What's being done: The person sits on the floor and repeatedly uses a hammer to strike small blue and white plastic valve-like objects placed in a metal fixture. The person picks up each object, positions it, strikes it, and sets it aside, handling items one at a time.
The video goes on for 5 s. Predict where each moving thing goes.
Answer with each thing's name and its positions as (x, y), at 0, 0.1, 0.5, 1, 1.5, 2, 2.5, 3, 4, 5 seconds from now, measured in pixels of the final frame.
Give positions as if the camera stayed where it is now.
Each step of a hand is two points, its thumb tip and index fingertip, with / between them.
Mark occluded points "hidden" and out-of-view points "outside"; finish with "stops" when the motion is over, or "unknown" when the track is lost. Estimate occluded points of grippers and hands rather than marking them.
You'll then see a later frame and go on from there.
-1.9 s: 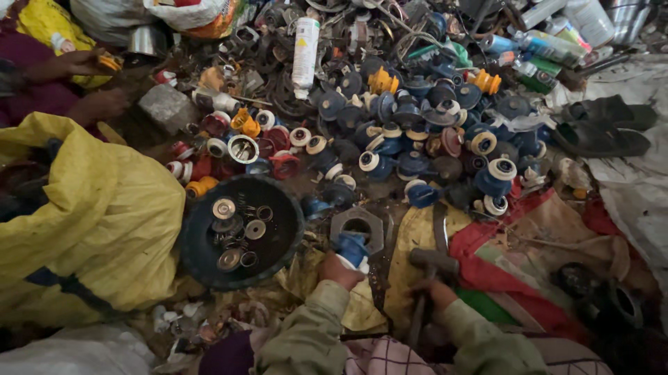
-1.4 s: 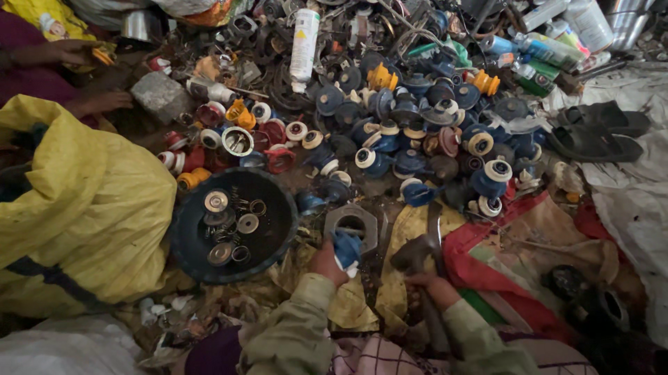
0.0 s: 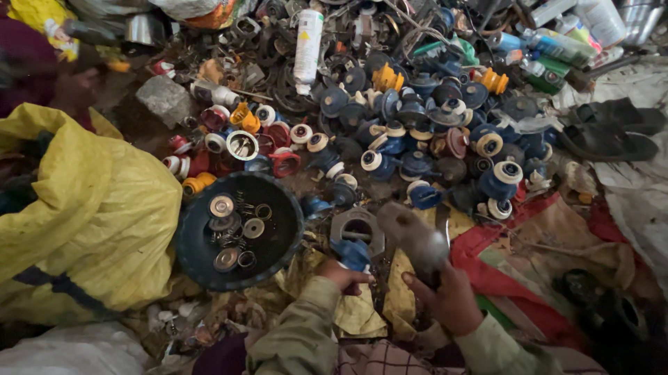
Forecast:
steel-headed hammer: (417, 246) (408, 256) (409, 246) (371, 262) (369, 250) (407, 250) (481, 240) (398, 239) (373, 240) (470, 215)
left hand: (372, 279)/(357, 282) (371, 278)/(357, 279) (372, 276)/(355, 281) (369, 278)/(358, 278) (367, 275)/(344, 270) (369, 275)/(354, 269) (366, 275)/(343, 254) stops
right hand: (407, 282)/(418, 271) (397, 284)/(413, 286) (410, 277)/(421, 286) (376, 289)/(389, 294) (373, 282)/(377, 287) (396, 278)/(407, 272) (435, 278)/(428, 280) (405, 278)/(406, 288) (374, 267)/(384, 263) (461, 256)/(445, 272)

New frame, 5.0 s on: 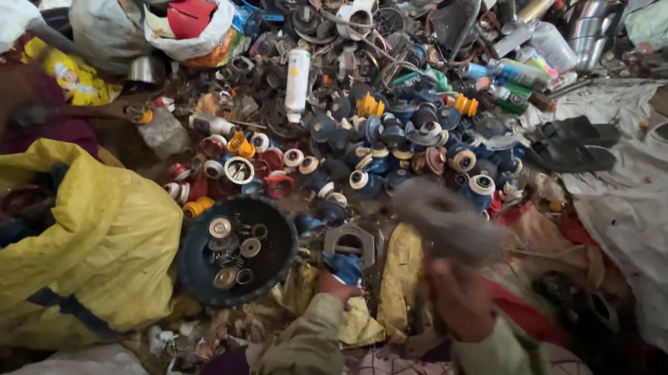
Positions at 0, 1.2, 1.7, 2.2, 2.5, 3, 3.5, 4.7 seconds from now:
steel-headed hammer: (447, 226) (369, 264) (358, 265) (537, 248) (364, 285) (452, 241) (350, 262) (407, 262)
blue and white valve: (345, 269) (350, 276) (342, 276) (347, 272) (332, 272) (341, 269) (340, 272) (338, 260)
left hand: (362, 292)/(336, 273) (361, 290)/(343, 270) (361, 292)/(345, 279) (363, 293)/(348, 295) (354, 287)/(337, 279) (356, 292)/(345, 285) (360, 293)/(348, 288) (358, 275)/(337, 255)
right hand: (441, 264)/(428, 280) (376, 284)/(381, 298) (361, 282)/(370, 289) (431, 273)/(433, 269) (373, 302)/(381, 300) (445, 275)/(433, 270) (356, 285)/(369, 309) (439, 274)/(437, 288)

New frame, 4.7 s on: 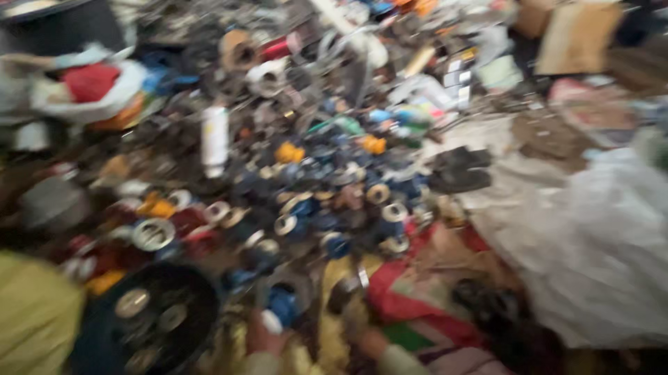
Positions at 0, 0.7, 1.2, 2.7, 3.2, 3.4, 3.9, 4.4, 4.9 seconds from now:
steel-headed hammer: (345, 298) (362, 311) (364, 319) (346, 288) (308, 324) (355, 301) (309, 322) (306, 311) (363, 277)
blue and white valve: (280, 309) (293, 296) (286, 322) (291, 324) (281, 323) (289, 321) (282, 323) (304, 336) (300, 318)
left hand: (301, 322)/(279, 305) (297, 310)/(275, 290) (300, 337)/(267, 312) (299, 338)/(285, 325) (299, 340)/(284, 322) (297, 338)/(280, 321) (297, 335)/(281, 317) (306, 348)/(285, 327) (304, 335)/(283, 307)
right hand: (376, 303)/(376, 318) (349, 319)/(357, 327) (352, 329)/(354, 332) (351, 335)/(358, 323) (320, 366)/(332, 356) (350, 343)/(346, 340) (318, 346)/(326, 354) (320, 335)/(333, 350) (361, 307)/(360, 328)

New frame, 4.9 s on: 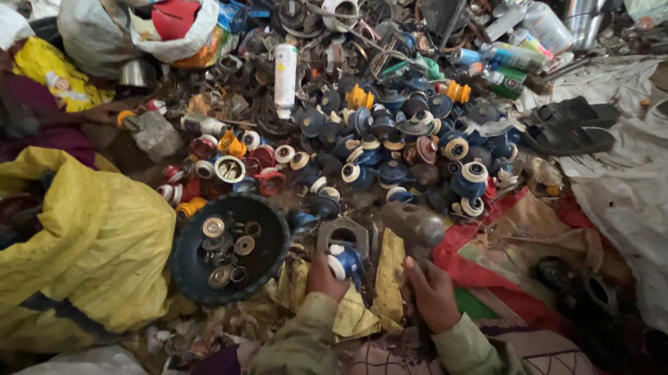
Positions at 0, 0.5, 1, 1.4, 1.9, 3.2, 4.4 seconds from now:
steel-headed hammer: (414, 231) (408, 227) (388, 258) (389, 281) (401, 292) (414, 286) (413, 279)
blue and white valve: (344, 262) (360, 304) (360, 304) (360, 304) (360, 304) (360, 304) (361, 298)
left hand: (348, 278)/(329, 249) (338, 272)/(330, 267) (350, 280)/(338, 278) (262, 334)/(252, 317) outside outside (322, 288)/(327, 285)
right hand: (409, 262)/(406, 282) (406, 257)/(406, 279) (391, 285)/(405, 277) (405, 269)/(414, 260) (407, 251)/(414, 240) (468, 331)/(466, 315) (361, 321)/(380, 307)

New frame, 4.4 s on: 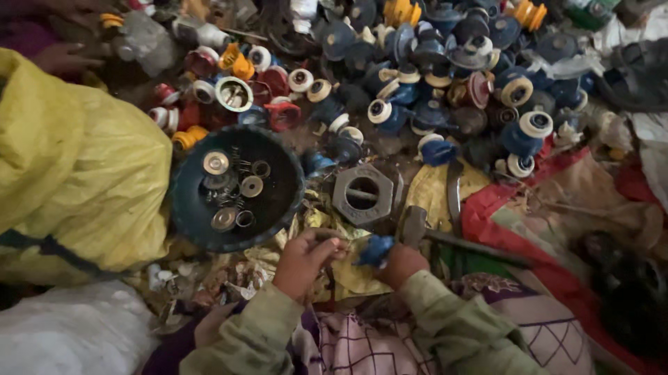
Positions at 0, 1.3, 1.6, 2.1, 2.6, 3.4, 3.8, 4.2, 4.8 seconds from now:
blue and white valve: (375, 251) (369, 262) (374, 267) (366, 268) (365, 273) (363, 273) (358, 263) (356, 259) (364, 262)
left hand: (333, 241)/(338, 237) (355, 277)/(363, 244) (376, 289)/(364, 242) (375, 280)/(351, 250) (365, 269)/(352, 260) (368, 281)/(346, 240) (340, 250)/(356, 255) (335, 244)/(356, 257) (376, 285)/(336, 226)
right hand: (372, 272)/(393, 259) (394, 228)/(365, 245) (392, 231)/(365, 244) (387, 232)/(370, 265) (387, 233)/(367, 244) (376, 247)/(370, 258) (404, 224)/(374, 235) (387, 232)/(364, 237) (377, 238)/(366, 251)

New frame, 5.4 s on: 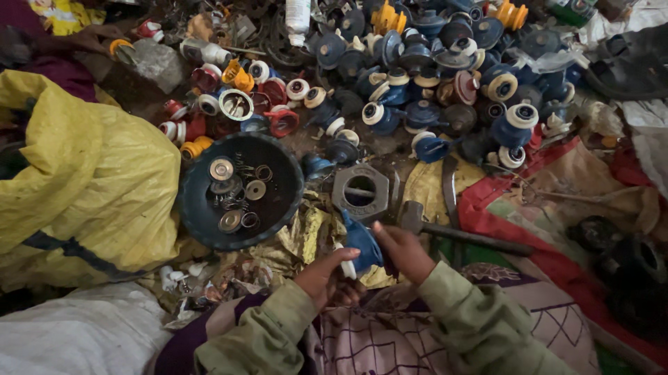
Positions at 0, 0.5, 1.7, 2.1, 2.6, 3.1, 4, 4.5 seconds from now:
blue and white valve: (360, 248) (364, 254) (331, 186) (339, 211) (341, 220) (335, 209) (342, 207) (351, 210)
left hand: (352, 251)/(360, 267) (374, 282)/(354, 245) (353, 207)/(319, 191) (356, 226)/(325, 203) (353, 226)/(334, 200) (353, 224)/(322, 215) (356, 222)/(328, 201) (360, 229)/(333, 208)
right hand: (377, 227)/(372, 243) (376, 228)/(378, 245) (406, 205)/(414, 213) (404, 207)/(413, 212) (401, 210)/(412, 213) (394, 214)/(407, 218) stops

